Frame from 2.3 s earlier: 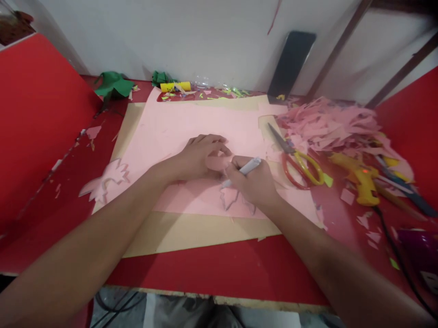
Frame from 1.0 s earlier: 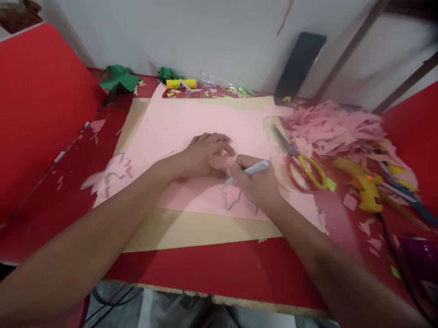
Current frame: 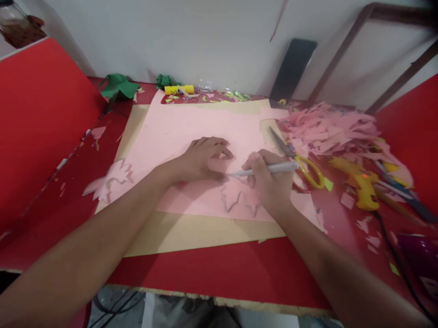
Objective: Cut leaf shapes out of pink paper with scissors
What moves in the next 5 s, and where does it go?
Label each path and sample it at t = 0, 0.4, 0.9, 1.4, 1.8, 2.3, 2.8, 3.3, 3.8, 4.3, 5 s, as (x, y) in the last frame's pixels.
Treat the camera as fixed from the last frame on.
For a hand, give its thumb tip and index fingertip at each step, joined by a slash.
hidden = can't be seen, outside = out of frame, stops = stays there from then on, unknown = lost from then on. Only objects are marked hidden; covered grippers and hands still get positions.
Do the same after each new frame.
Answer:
white marker pen: (264, 169) (248, 182) (247, 182) (244, 187) (245, 187) (245, 187) (294, 165) (297, 174) (254, 198) (251, 200) (247, 204)
pink paper leaf template: (240, 193) (233, 195) (233, 197) (232, 199) (232, 199) (232, 199) (244, 194) (226, 137) (219, 131) stops
left hand: (225, 180)/(231, 159) (225, 179)/(231, 160) (225, 179)/(232, 160) (225, 179)/(231, 160) (224, 178)/(232, 159) (224, 179)/(232, 159) (229, 185)/(234, 177) (220, 145)/(216, 138) (212, 136)/(210, 124) stops
right hand: (249, 154)/(247, 175) (229, 169)/(244, 190) (228, 173)/(245, 191) (227, 177)/(247, 193) (230, 177)/(250, 191) (230, 177)/(249, 190) (291, 143)/(276, 164) (295, 158)/(269, 158) (240, 195)/(245, 197) (235, 200)/(239, 201) (233, 201)/(236, 204)

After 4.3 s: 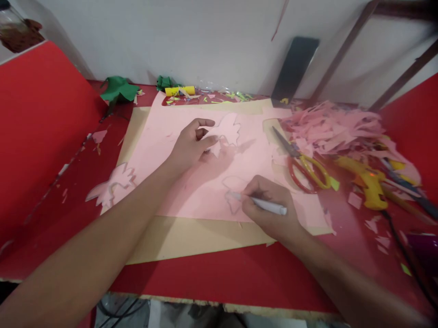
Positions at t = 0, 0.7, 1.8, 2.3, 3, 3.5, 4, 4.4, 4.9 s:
white marker pen: (258, 202) (254, 206) (256, 204) (256, 203) (272, 193) (256, 197) (260, 195) (257, 194) (304, 170)
pink paper leaf template: (224, 133) (224, 132) (225, 132) (225, 132) (225, 133) (225, 132) (225, 132) (225, 132) (224, 146)
right hand: (241, 202)/(246, 203) (239, 204)/(243, 207) (239, 202)/(245, 207) (239, 201)/(244, 206) (254, 185)/(260, 196) (240, 189)/(252, 202) (243, 185)/(254, 198) (243, 186)/(253, 200) (291, 154)/(286, 164)

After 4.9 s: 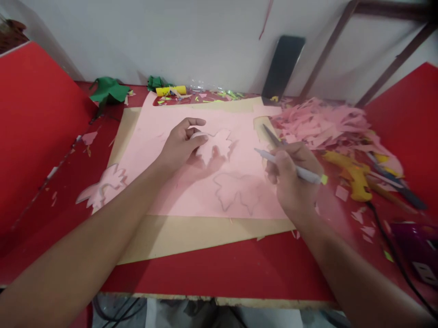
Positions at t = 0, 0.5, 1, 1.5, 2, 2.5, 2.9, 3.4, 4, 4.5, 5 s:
white marker pen: (289, 166) (302, 166) (302, 164) (297, 184) (290, 183) (291, 184) (288, 184) (291, 184) (288, 186) (293, 184) (293, 183)
pink paper leaf template: (214, 145) (208, 137) (210, 136) (207, 137) (207, 138) stops
left hand: (206, 139)/(205, 126) (202, 133)/(199, 123) (202, 131)/(201, 128) (203, 127)/(199, 128) (202, 128)/(198, 128) stops
right hand: (276, 150)/(273, 160) (293, 143)/(286, 170) (291, 143)/(284, 165) (283, 167)/(282, 188) (275, 170)/(285, 193) (277, 168)/(288, 191) (277, 168)/(287, 190) (278, 168)/(289, 190) (275, 170)/(290, 191) stops

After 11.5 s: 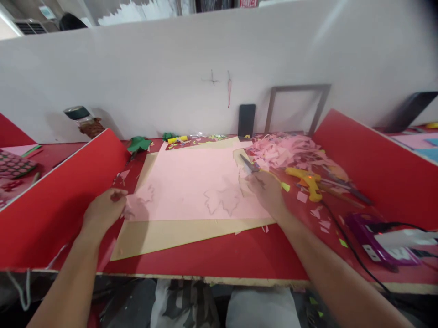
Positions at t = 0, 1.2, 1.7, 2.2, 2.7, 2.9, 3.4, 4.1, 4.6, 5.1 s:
white marker pen: (250, 171) hidden hidden (299, 199) stops
pink paper leaf template: (136, 201) (136, 196) (126, 198) (120, 205) stops
pink paper leaf cutout: hidden (135, 210) (125, 213) (113, 217) stops
red and yellow scissors: (251, 166) (251, 166) (256, 167) (293, 219) (276, 245) (270, 244) (262, 218) (263, 213) (259, 200) (258, 202)
left hand: (130, 197)/(126, 195) (132, 196)/(128, 190) (135, 199)/(131, 191) (217, 212)/(230, 202) (229, 205)/(235, 205) (233, 196)/(238, 197) (243, 200)/(246, 204) (243, 201)/(245, 205) (242, 204)/(242, 210) (242, 203)/(242, 211)
right hand: (250, 176)/(250, 187) (291, 194)/(291, 195) (263, 174)/(263, 166) (297, 215)/(286, 228) (264, 244)/(261, 256) (256, 248)/(258, 258) (250, 221)/(255, 234) (252, 223)/(255, 231) (251, 198)/(254, 217) (247, 201)/(255, 219)

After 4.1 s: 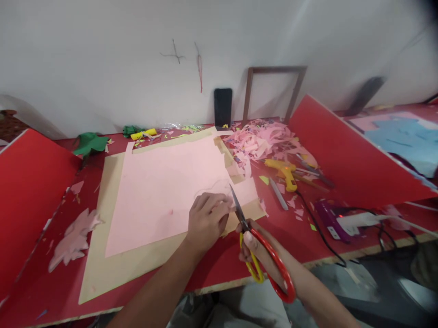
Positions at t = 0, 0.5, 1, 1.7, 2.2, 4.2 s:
red and yellow scissors: (249, 233) (245, 219) (244, 217) (250, 201) (246, 192) (241, 214)
large pink paper sheet: (172, 190) (172, 189) (172, 189) (171, 190) (173, 192) (172, 200)
left hand: (226, 207)/(229, 212) (225, 210)/(226, 219) (225, 209)/(226, 219) (223, 213)/(228, 219) (222, 212)/(228, 220) (217, 243)/(225, 251)
right hand: (238, 237)/(241, 239) (234, 209)/(238, 224) (231, 210)/(240, 224) (242, 200)/(258, 216) (239, 193)/(259, 204) (235, 221)/(255, 229)

